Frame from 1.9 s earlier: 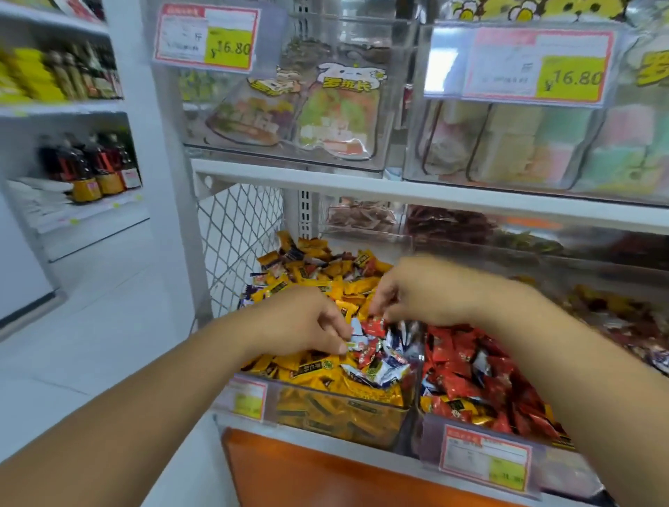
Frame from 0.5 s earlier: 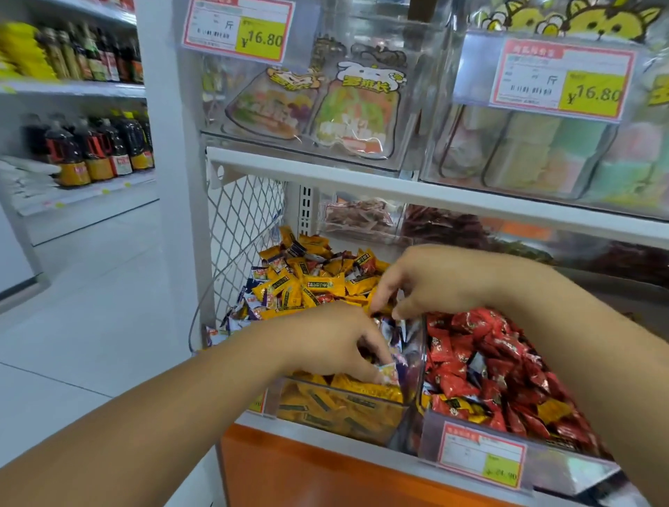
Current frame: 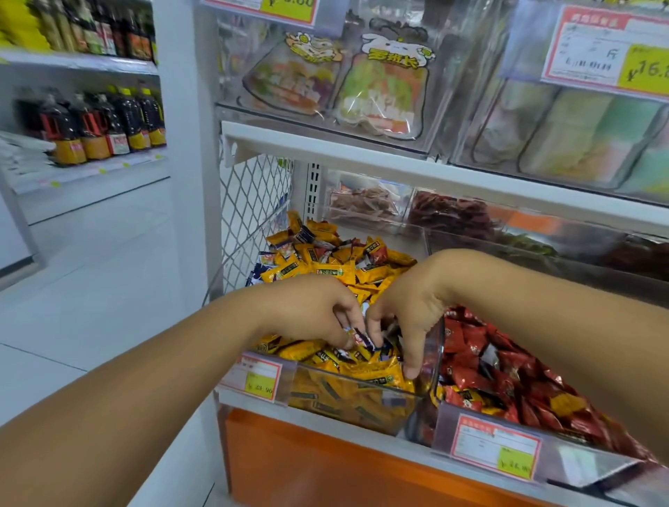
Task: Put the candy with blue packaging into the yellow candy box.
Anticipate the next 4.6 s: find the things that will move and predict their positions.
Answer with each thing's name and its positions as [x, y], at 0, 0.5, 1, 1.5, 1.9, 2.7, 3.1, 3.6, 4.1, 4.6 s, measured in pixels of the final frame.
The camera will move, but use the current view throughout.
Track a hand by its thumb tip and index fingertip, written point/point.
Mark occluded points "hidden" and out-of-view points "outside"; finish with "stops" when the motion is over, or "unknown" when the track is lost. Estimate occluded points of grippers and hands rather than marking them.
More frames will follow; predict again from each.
bunch of blue-and-white candies: [361, 338] [351, 295] [361, 338] [325, 261] [322, 265] [346, 284] [323, 271] [317, 268] [327, 270] [327, 271]
bunch of blue-and-white candies: hidden hidden hidden hidden [412, 360] [412, 360] [412, 360] [402, 348] [399, 337] [404, 337]
left hand: [355, 345]/[366, 334] [356, 307]/[361, 293] [371, 355]/[376, 325] [343, 273]/[341, 270] [345, 280]/[328, 282] [375, 303]/[357, 296] [342, 290]/[329, 288] [332, 289]/[325, 286] [340, 293]/[334, 291] [341, 293]/[333, 285]
right hand: [406, 373]/[381, 347] [404, 310]/[383, 311] [408, 353]/[374, 327] [382, 349]/[366, 330] [383, 343]/[361, 325] [366, 312]/[361, 297] [401, 340]/[386, 347] [408, 373]/[381, 348] [397, 356]/[389, 359] [393, 362]/[383, 356]

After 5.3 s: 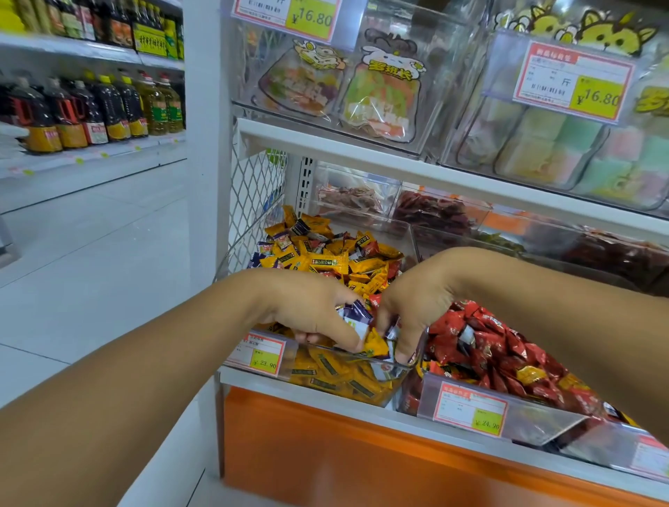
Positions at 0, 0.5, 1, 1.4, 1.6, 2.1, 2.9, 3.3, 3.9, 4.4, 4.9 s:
bunch of blue-and-white candies: [355, 317] [330, 279] [330, 271] [326, 270] [326, 268] [498, 255] hidden hidden hidden hidden hidden
bunch of blue-and-white candies: [392, 340] [385, 348] [384, 343] [381, 343] [371, 330] [592, 279] hidden hidden hidden hidden hidden
red wrapped candy: hidden hidden hidden hidden hidden hidden hidden hidden [351, 330] [350, 332] [431, 254]
red wrapped candy: hidden hidden hidden hidden hidden hidden hidden hidden hidden [373, 275] [473, 262]
left hand: [362, 347]/[355, 323] [345, 303]/[331, 291] [348, 291]/[340, 284] [345, 293]/[333, 285] [349, 283]/[340, 279] [521, 266]/[507, 259] [560, 279]/[569, 255] [327, 280]/[337, 255] [309, 297]/[320, 273] [359, 333]/[365, 313] [439, 262]/[432, 254]
right hand: [390, 358]/[371, 336] [389, 370]/[368, 352] [389, 371]/[359, 352] [383, 372]/[363, 357] [367, 341]/[349, 333] [572, 275]/[577, 260] [623, 286]/[608, 278] [411, 269]/[392, 266] [374, 325]/[359, 314] [369, 283]/[360, 273] [475, 271]/[464, 256]

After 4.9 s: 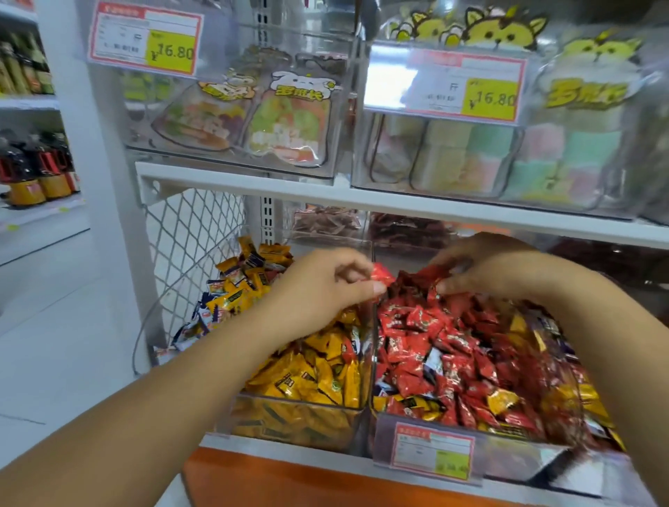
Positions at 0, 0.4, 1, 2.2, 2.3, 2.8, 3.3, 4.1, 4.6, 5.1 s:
bunch of blue-and-white candies: hidden hidden hidden hidden [317, 283] [292, 282] [302, 287] [316, 295] [277, 335] [276, 302]
left hand: [384, 286]/[379, 277] [388, 292]/[395, 273] [272, 353]/[286, 332] [260, 329]/[273, 306] [257, 328]/[270, 304] [294, 298]/[288, 261] [273, 313]/[286, 305] [281, 358]/[289, 325] [261, 339]/[271, 314] [260, 303]/[267, 262]
right hand: [433, 289]/[421, 273] [437, 285]/[426, 277] [354, 363]/[333, 358] [306, 301]/[293, 268] [313, 294]/[291, 266] [291, 283]/[282, 260] [346, 321]/[330, 331] [311, 291]/[299, 280] [281, 333]/[264, 320] [281, 305]/[276, 304]

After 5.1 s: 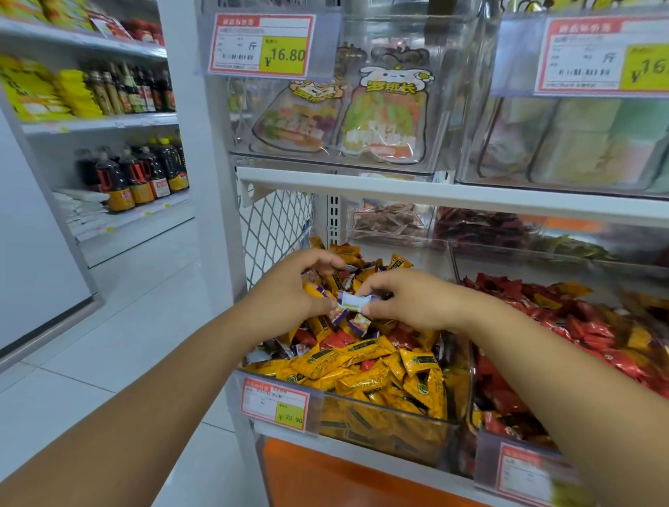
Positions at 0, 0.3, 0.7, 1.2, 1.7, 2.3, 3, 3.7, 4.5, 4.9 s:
bunch of blue-and-white candies: [353, 303] [356, 302] [365, 291] [358, 317] [358, 334] [373, 311] [398, 285] outside hidden hidden
blue-and-white wrapped candy: hidden hidden hidden hidden [290, 348] [297, 346] [307, 309] [597, 282] hidden hidden
left hand: [339, 304]/[347, 263] [349, 298]/[352, 259] [357, 293]/[357, 283] [345, 295]/[355, 284] [275, 341]/[295, 333] [299, 353]/[323, 335] [324, 325]/[334, 317] [617, 296]/[628, 285] [447, 301]/[463, 279] [299, 340]/[314, 317]
right hand: [359, 307]/[354, 305] [359, 299]/[350, 294] [342, 311]/[347, 306] [340, 312]/[328, 300] [348, 338]/[338, 326] [354, 325]/[348, 306] [381, 297]/[374, 276] outside [610, 284]/[584, 278] [355, 294]/[336, 295]

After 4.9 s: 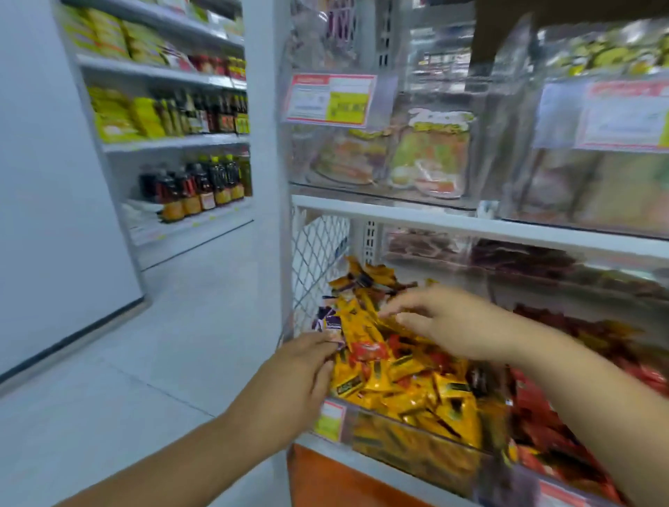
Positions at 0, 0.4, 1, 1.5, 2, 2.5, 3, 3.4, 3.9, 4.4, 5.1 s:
bunch of blue-and-white candies: hidden hidden [367, 325] [448, 307] [450, 302] [449, 331] [424, 348] [423, 357] [464, 292] outside hidden
bunch of blue-and-white candies: hidden hidden hidden [336, 328] [420, 345] [391, 320] [369, 311] [384, 311] [408, 301] outside hidden
left hand: [338, 354]/[349, 334] [329, 357]/[348, 323] [314, 362]/[329, 336] [345, 319]/[361, 304] [448, 357]/[424, 333] [403, 330]/[408, 326] [372, 305]/[394, 300] [393, 307]/[400, 310] [417, 294]/[424, 304] outside [525, 317]/[542, 297]
right hand: [390, 315]/[371, 314] [364, 334]/[358, 327] [359, 341]/[346, 326] [427, 323]/[414, 312] [434, 326]/[421, 311] [448, 346]/[433, 324] [422, 360]/[414, 344] [420, 364]/[402, 352] [451, 300]/[444, 288] outside outside

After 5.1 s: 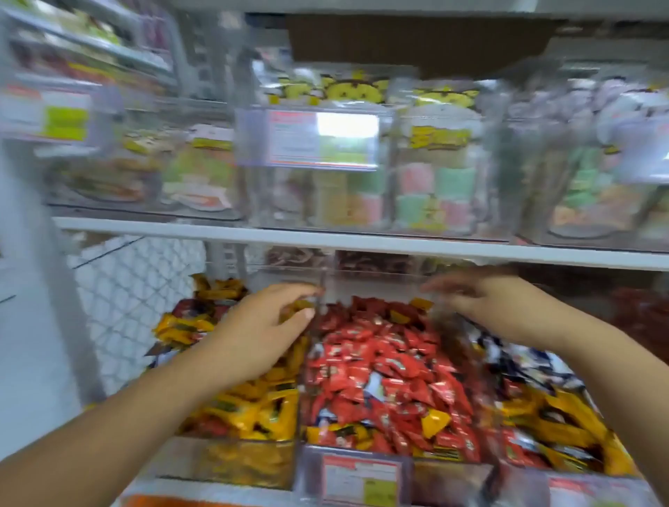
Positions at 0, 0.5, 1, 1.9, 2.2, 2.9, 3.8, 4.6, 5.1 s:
bunch of blue-and-white candies: hidden hidden [222, 315] [244, 299] [259, 304] [262, 317] [420, 305] hidden hidden
bunch of blue-and-white candies: hidden hidden hidden hidden [193, 342] [192, 328] [359, 318] hidden hidden
left hand: [314, 310]/[330, 289] [153, 360]/[168, 326] [167, 333]/[171, 291] [176, 304]/[196, 298] [195, 350]/[211, 328] [186, 331]/[196, 313] [363, 300]/[365, 302] [375, 307]/[385, 294] [132, 384]/[161, 373]
right hand: [435, 296]/[415, 289] [220, 308]/[206, 301] [223, 327]/[209, 306] [233, 304]/[224, 303] [252, 303]/[241, 304] [268, 317]/[253, 309] [411, 318]/[401, 291] [485, 303]/[468, 298] [205, 381]/[191, 361]

